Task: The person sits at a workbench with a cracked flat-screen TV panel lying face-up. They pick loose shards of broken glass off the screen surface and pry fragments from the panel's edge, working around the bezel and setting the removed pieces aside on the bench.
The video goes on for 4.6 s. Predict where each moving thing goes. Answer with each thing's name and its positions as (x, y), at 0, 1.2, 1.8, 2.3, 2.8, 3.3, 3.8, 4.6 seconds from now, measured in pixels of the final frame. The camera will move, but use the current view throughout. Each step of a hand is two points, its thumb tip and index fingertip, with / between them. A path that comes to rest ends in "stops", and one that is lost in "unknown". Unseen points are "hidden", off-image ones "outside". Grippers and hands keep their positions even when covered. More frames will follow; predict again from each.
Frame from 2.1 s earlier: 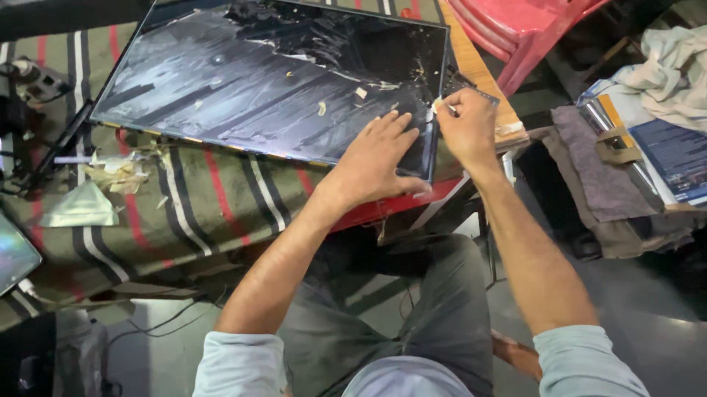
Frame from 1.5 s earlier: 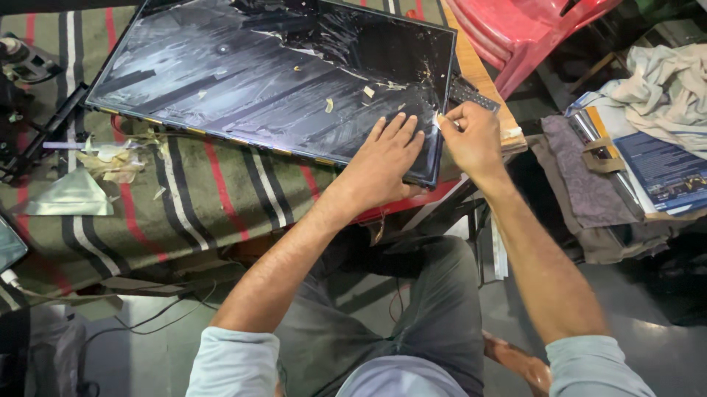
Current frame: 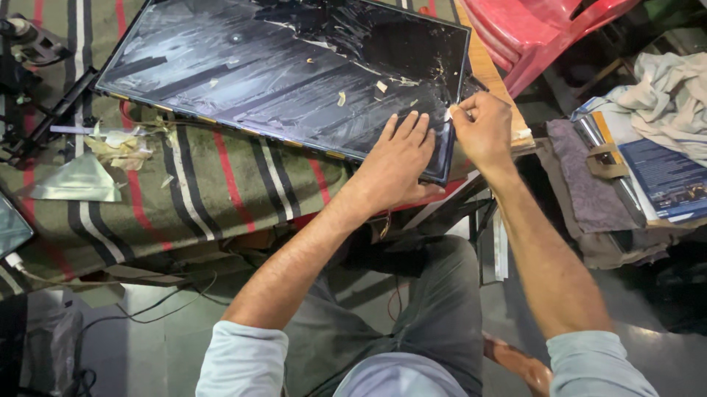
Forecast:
left hand: (436, 193)/(429, 131) (436, 190)/(430, 129) (437, 190)/(431, 130) (438, 192)/(430, 129) (439, 189)/(431, 130) (440, 193)/(431, 132) (440, 192)/(430, 127) (434, 106)/(427, 104)

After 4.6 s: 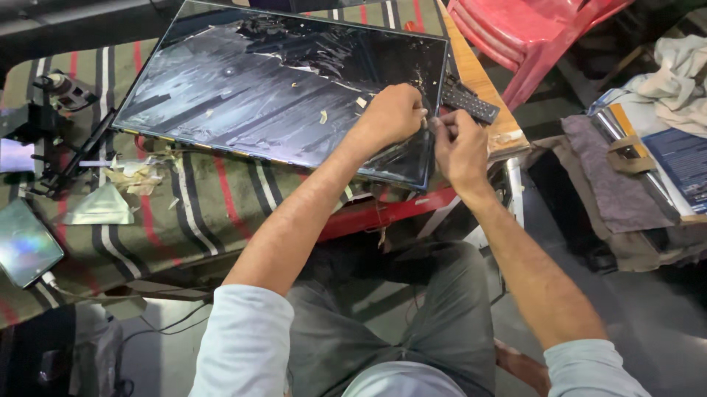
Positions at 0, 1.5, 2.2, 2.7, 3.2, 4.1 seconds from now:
small broken glass shard: hidden hidden hidden hidden (344, 120) (150, 164)
left hand: (423, 115)/(417, 113) (424, 118)/(409, 130) (415, 117)/(402, 134) (414, 120)/(405, 132) (346, 114)/(352, 114) (144, 165)/(148, 152)
right hand: (437, 123)/(442, 126) (430, 110)/(431, 116) (428, 102)/(421, 108) (429, 101)/(421, 107) (429, 99)/(425, 108) (476, 88)/(464, 83)

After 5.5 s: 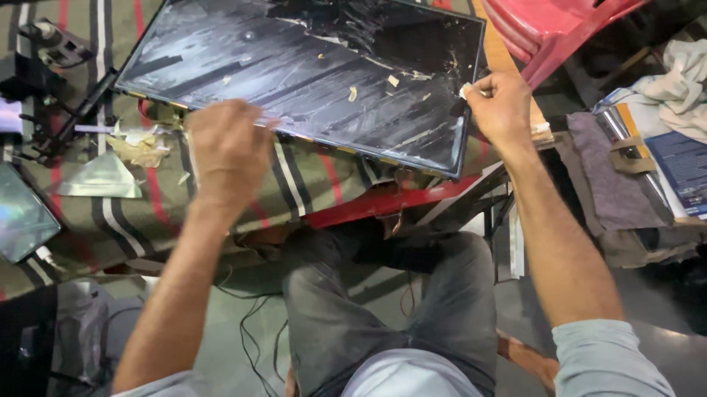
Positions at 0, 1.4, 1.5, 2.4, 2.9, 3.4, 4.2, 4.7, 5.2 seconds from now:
small razor blade: (465, 90) (466, 102) (465, 105) (469, 93) (484, 76) (469, 47) (450, 66) stops
left hand: (272, 126)/(257, 119) (456, 183)/(443, 137) (458, 183)/(444, 137) (467, 178)/(447, 131) (467, 178)/(447, 130) (465, 179)/(446, 131) (472, 180)/(451, 131) stops
right hand: (465, 88)/(472, 95) (469, 100)/(476, 103) (469, 101)/(476, 105) (470, 91)/(478, 95) (481, 73)/(485, 78) (469, 50)/(477, 51) (450, 62)/(457, 62) stops

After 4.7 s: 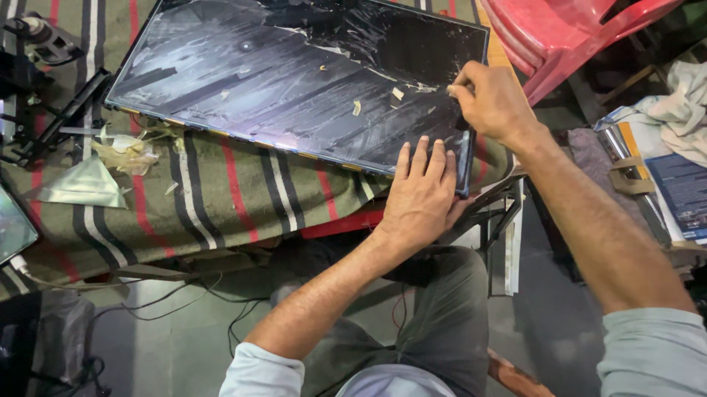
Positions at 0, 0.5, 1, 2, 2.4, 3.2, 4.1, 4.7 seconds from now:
small razor blade: (451, 89) (450, 86) (476, 103) (471, 125) (475, 117) (468, 125) (497, 128) (513, 133)
left hand: (466, 201)/(448, 151) (468, 200)/(448, 151) (467, 204)/(448, 152) (468, 202)/(448, 152) (469, 203)/(449, 153) (468, 203)/(448, 153) (457, 138)/(471, 127) (459, 128)/(465, 128)
right hand: (452, 86)/(460, 85) (450, 83)/(456, 83) (476, 101)/(481, 106) (473, 122)/(482, 129) (478, 113)/(486, 119) (470, 123)/(479, 129) (504, 129)/(492, 130) (502, 138)/(501, 150)

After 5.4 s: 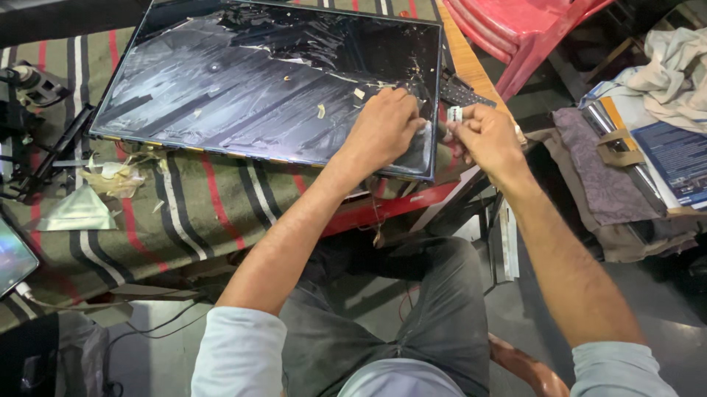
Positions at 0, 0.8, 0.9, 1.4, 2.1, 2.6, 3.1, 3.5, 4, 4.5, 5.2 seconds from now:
small razor blade: (454, 115) hidden hidden hidden hidden (460, 100) (452, 122) (451, 124) (444, 114) (445, 120) (434, 114)
left hand: (421, 125)/(412, 120) (408, 140)/(401, 136) (408, 145)/(401, 140) (409, 154)/(404, 144) (422, 174)/(410, 140) (432, 192)/(412, 142) (425, 181)/(421, 148) (425, 180)/(421, 150) (442, 196)/(439, 166) (442, 196)/(441, 166) (426, 189)/(428, 157)
right hand: (453, 124)/(453, 126) (430, 105)/(430, 100) (433, 104)/(433, 100) (431, 107)/(432, 106) (427, 105)/(429, 99) (455, 100)/(462, 98) (467, 109)/(469, 107) (456, 110)/(457, 111) (451, 113)/(452, 108) (448, 108)/(449, 111) (436, 109)/(444, 110)

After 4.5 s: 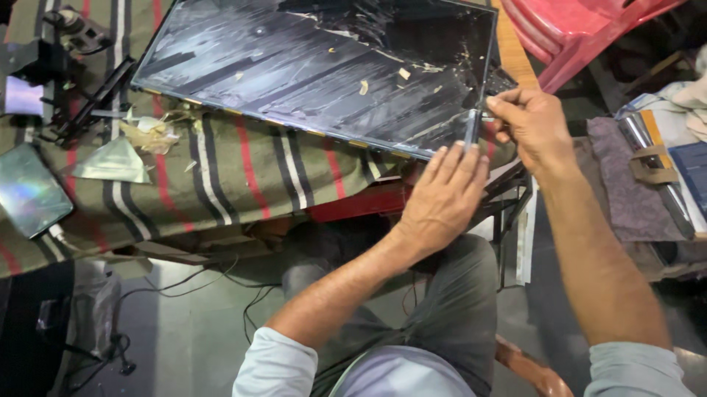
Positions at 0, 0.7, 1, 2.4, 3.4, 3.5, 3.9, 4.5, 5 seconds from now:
left hand: (478, 189)/(482, 158) (461, 181)/(469, 148) stops
right hand: (493, 100)/(494, 103) (481, 100)/(489, 102) (481, 103)/(485, 103) (479, 112)/(483, 109) (480, 106)/(482, 106) (480, 107)/(482, 108) (480, 115)/(483, 116) (481, 102)/(487, 106) (480, 115)/(484, 118)

